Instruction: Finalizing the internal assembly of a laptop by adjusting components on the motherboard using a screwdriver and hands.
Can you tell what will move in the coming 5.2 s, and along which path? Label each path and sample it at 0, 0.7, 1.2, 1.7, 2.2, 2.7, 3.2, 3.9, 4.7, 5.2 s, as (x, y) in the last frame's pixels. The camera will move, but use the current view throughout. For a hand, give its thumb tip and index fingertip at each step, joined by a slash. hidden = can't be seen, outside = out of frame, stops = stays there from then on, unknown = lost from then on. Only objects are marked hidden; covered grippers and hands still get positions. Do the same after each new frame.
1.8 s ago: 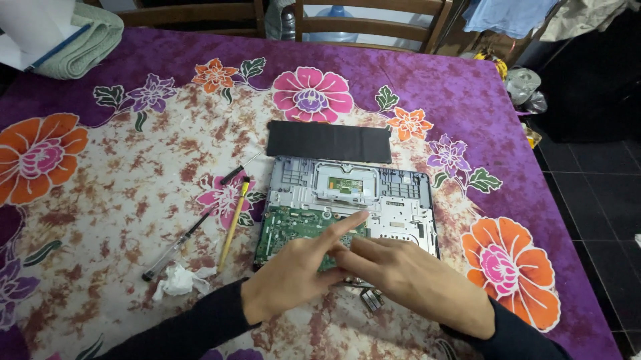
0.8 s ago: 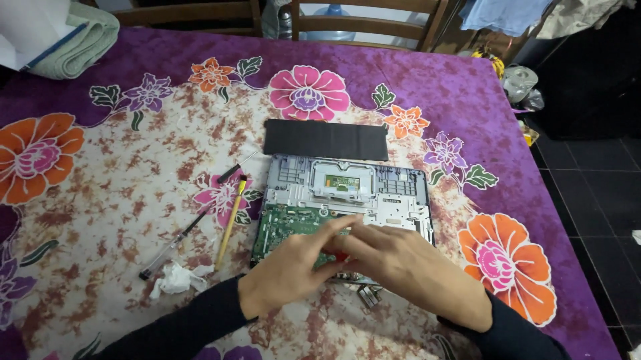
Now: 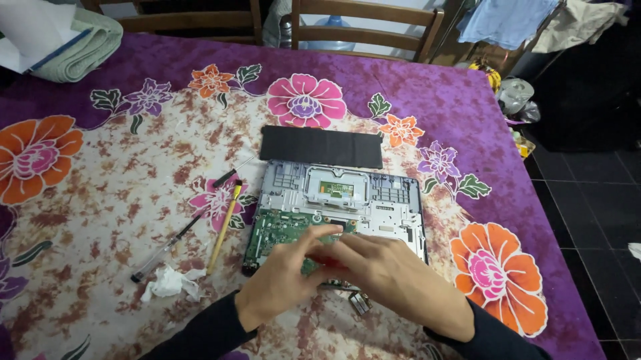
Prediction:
left hand: (338, 274)/(340, 229) (339, 274)/(342, 221) (339, 278)/(344, 225) (342, 277)/(346, 228) (340, 274)/(345, 228) (341, 277)/(348, 230) (343, 279)/(348, 221) (340, 278)/(354, 215) (335, 278)/(350, 222) (342, 282)/(349, 223)
right hand: (325, 278)/(313, 250) (323, 276)/(314, 248) (345, 273)/(325, 250) (325, 272)/(344, 257) (334, 276)/(312, 248) (340, 273)/(327, 250) (332, 269)/(325, 250) (342, 273)/(317, 256) (334, 273)/(312, 256) (333, 269)/(322, 250)

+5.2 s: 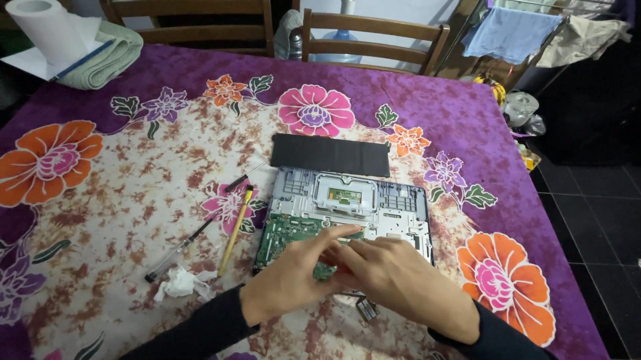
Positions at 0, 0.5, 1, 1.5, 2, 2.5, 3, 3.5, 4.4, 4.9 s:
right hand: (344, 273)/(334, 253) (331, 283)/(326, 258) (354, 278)/(326, 255) (342, 276)/(336, 260) (335, 279)/(331, 257) (353, 274)/(331, 253) (330, 277)/(339, 253) (333, 280)/(354, 267) (341, 280)/(340, 258) (345, 275)/(328, 255)

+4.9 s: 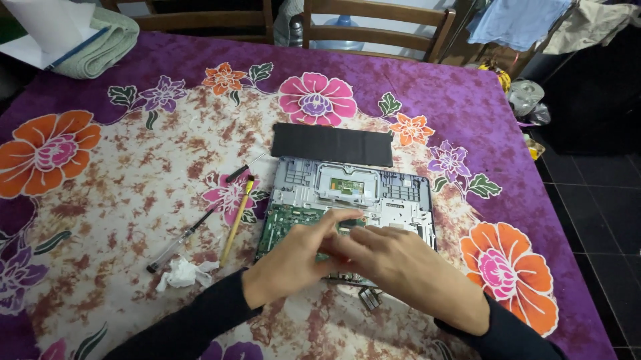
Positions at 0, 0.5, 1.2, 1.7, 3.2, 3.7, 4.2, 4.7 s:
right hand: (348, 265)/(331, 244) (341, 274)/(338, 250) (351, 273)/(343, 258) (335, 269)/(346, 253) (336, 267)/(341, 250) (361, 261)/(336, 245) (340, 269)/(350, 251) (340, 268)/(342, 248)

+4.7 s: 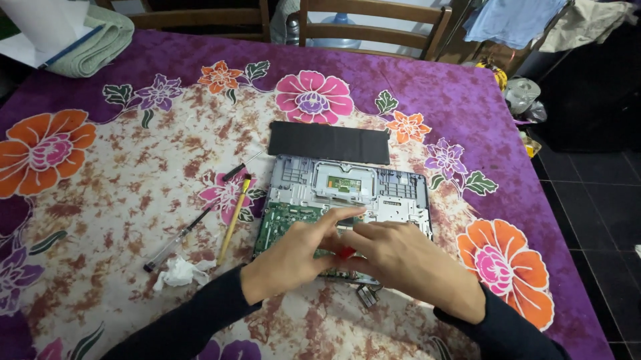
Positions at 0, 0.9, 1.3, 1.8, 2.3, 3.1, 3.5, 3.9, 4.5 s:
red-handled screwdriver: (346, 253) (383, 222) (385, 222) (371, 224) (364, 231) (357, 233) (359, 237) (356, 238) (354, 242)
left hand: (345, 261)/(364, 211) (249, 228)/(266, 212) (248, 223)/(267, 219) (304, 222)/(308, 212) (338, 244)/(337, 225) (333, 241)/(336, 227) (339, 246)/(336, 233) (337, 247)/(335, 234) (333, 250)/(334, 239)
right hand: (336, 266)/(338, 245) (398, 227)/(398, 217) (402, 225)/(400, 217) (389, 219)/(387, 221) (384, 226)/(384, 226) (376, 246)/(380, 244) (376, 248)/(379, 249) (372, 250)/(377, 252) (371, 255)/(376, 256)

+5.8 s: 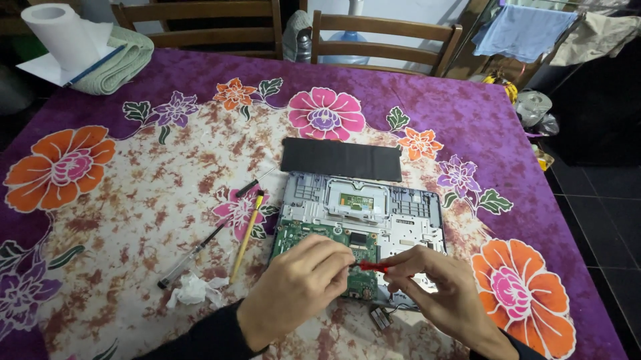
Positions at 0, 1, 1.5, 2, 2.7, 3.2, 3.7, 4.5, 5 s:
red-handled screwdriver: (371, 266) (368, 269) (349, 239) (341, 236) (354, 235) (376, 228) (372, 232) (369, 231) (330, 210)
tiny screw: hidden hidden hidden hidden (302, 212) (321, 224) (321, 227) (319, 225) hidden
left hand: (346, 270)/(351, 260) (348, 278)/(343, 269) (324, 247)/(319, 240) (314, 239)/(308, 234) (299, 221)/(297, 212) (314, 233)/(317, 224) (314, 235)/(318, 227) (314, 232)/(317, 224) (288, 268)/(304, 239)
right hand: (390, 281)/(390, 280) (387, 283)/(395, 282) (366, 255)/(372, 243) (358, 252)/(363, 240) (375, 244)/(375, 231) (399, 242)/(401, 225) (392, 246)/(397, 227) (386, 246)/(389, 229) (337, 215)/(334, 202)

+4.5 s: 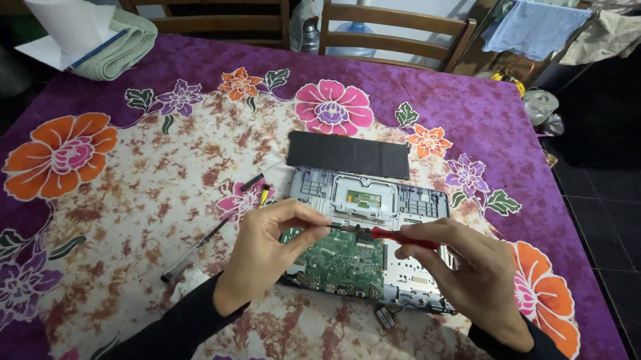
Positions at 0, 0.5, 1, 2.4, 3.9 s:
red-handled screwdriver: (384, 234) (340, 209) (306, 205) (309, 202) (296, 197)
left hand: (325, 233)/(328, 225) (293, 266)/(309, 236) (294, 259)/(309, 234) (292, 260)/(307, 235) (309, 213)/(305, 209)
right hand: (401, 250)/(404, 233) (347, 215)/(345, 202) (307, 207)/(308, 202) (306, 201)/(313, 200) (294, 202)/(303, 193)

